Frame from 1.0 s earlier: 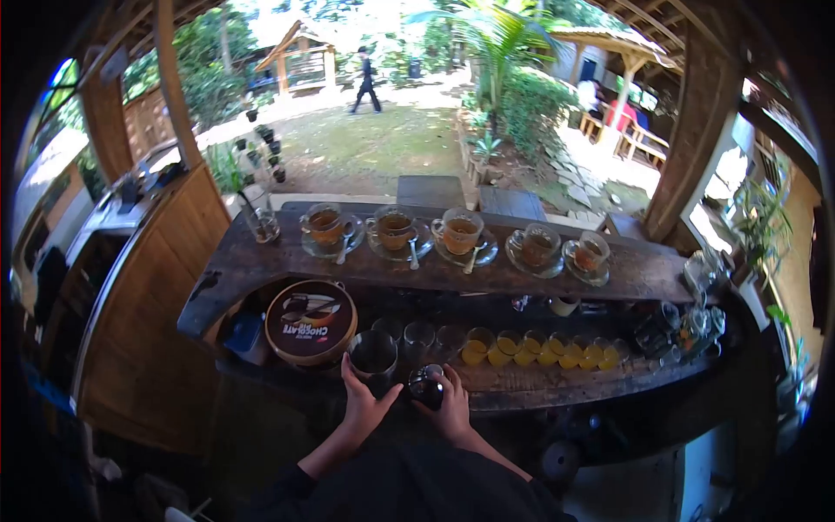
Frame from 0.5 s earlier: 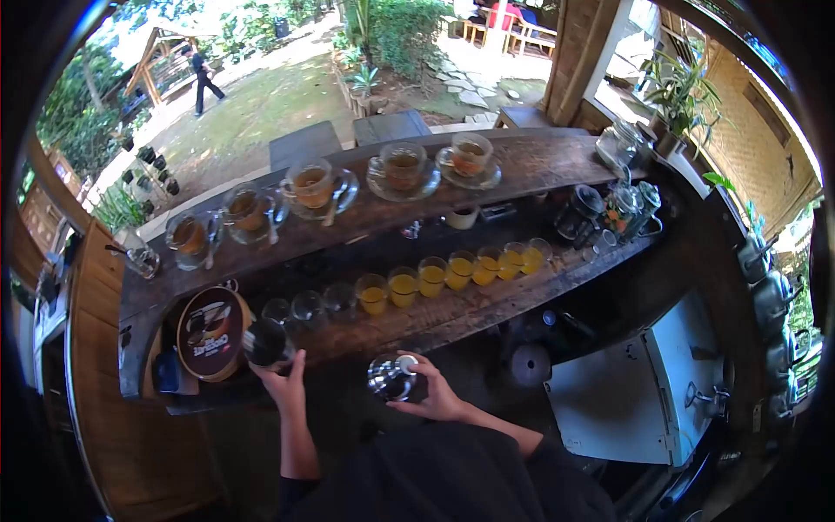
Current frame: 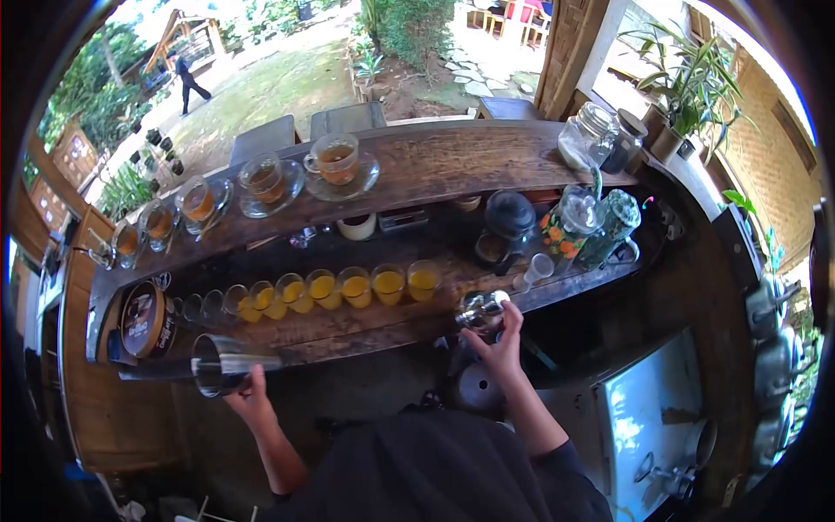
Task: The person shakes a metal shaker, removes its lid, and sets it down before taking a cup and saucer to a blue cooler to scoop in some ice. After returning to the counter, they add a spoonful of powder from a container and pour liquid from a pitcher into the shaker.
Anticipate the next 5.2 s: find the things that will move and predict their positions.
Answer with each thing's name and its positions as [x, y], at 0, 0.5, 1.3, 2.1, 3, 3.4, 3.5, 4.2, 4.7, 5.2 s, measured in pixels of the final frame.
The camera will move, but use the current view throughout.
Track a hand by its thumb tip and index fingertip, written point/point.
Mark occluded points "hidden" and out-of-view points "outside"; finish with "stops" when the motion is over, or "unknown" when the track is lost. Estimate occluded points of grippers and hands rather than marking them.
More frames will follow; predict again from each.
steel shaker cup: [230, 365] [388, 327] [393, 272] [360, 289] [340, 313] [437, 306] [454, 309] [444, 330] stops
domed steel shaker lid: [481, 312] [475, 291] stops
glass pitcher with orange fruit print: [570, 224] [570, 224] [570, 224] [567, 227] [578, 240] [609, 242] [602, 244] [525, 277] [507, 284] [506, 281]
left hand: [255, 369]/[228, 362] [423, 360]/[398, 318] [418, 313]/[402, 264] [390, 326]/[368, 275] [370, 349]/[346, 293] [438, 352]/[418, 275] [452, 358]/[439, 277] [449, 376]/[430, 288] stops
right hand: [464, 334]/[501, 303] [465, 312]/[482, 279] [514, 280]/[522, 272] [606, 230]/[588, 224] [620, 228]/[611, 208] [657, 208]/[646, 176] [650, 200]/[638, 165] [540, 234]/[530, 148] [514, 248]/[498, 156] [512, 249]/[492, 157]

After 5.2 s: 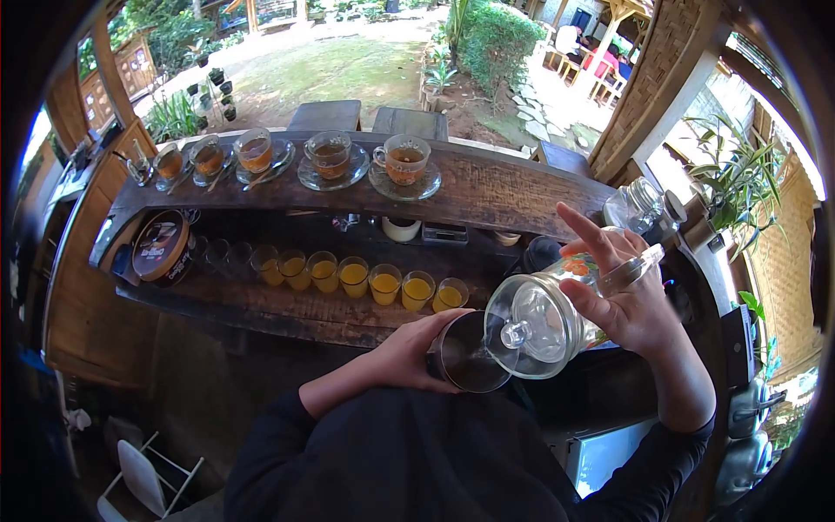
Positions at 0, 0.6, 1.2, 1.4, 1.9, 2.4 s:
steel shaker cup: [470, 351] [469, 354] [468, 352] [471, 350] [477, 346] [456, 318]
glass pitcher with orange fruit print: [551, 317] [552, 322] [549, 321] [551, 318] [563, 311] [600, 337]
left hand: [457, 391]/[469, 309] [454, 391]/[470, 312] [456, 391]/[471, 310] [457, 389]/[473, 309] [464, 385]/[482, 307] [454, 366]/[460, 296]
right hand: [565, 293]/[568, 212] [566, 298]/[569, 216] [562, 300]/[566, 217] [562, 296]/[567, 217] [591, 274]/[587, 224] [644, 315]/[637, 291]

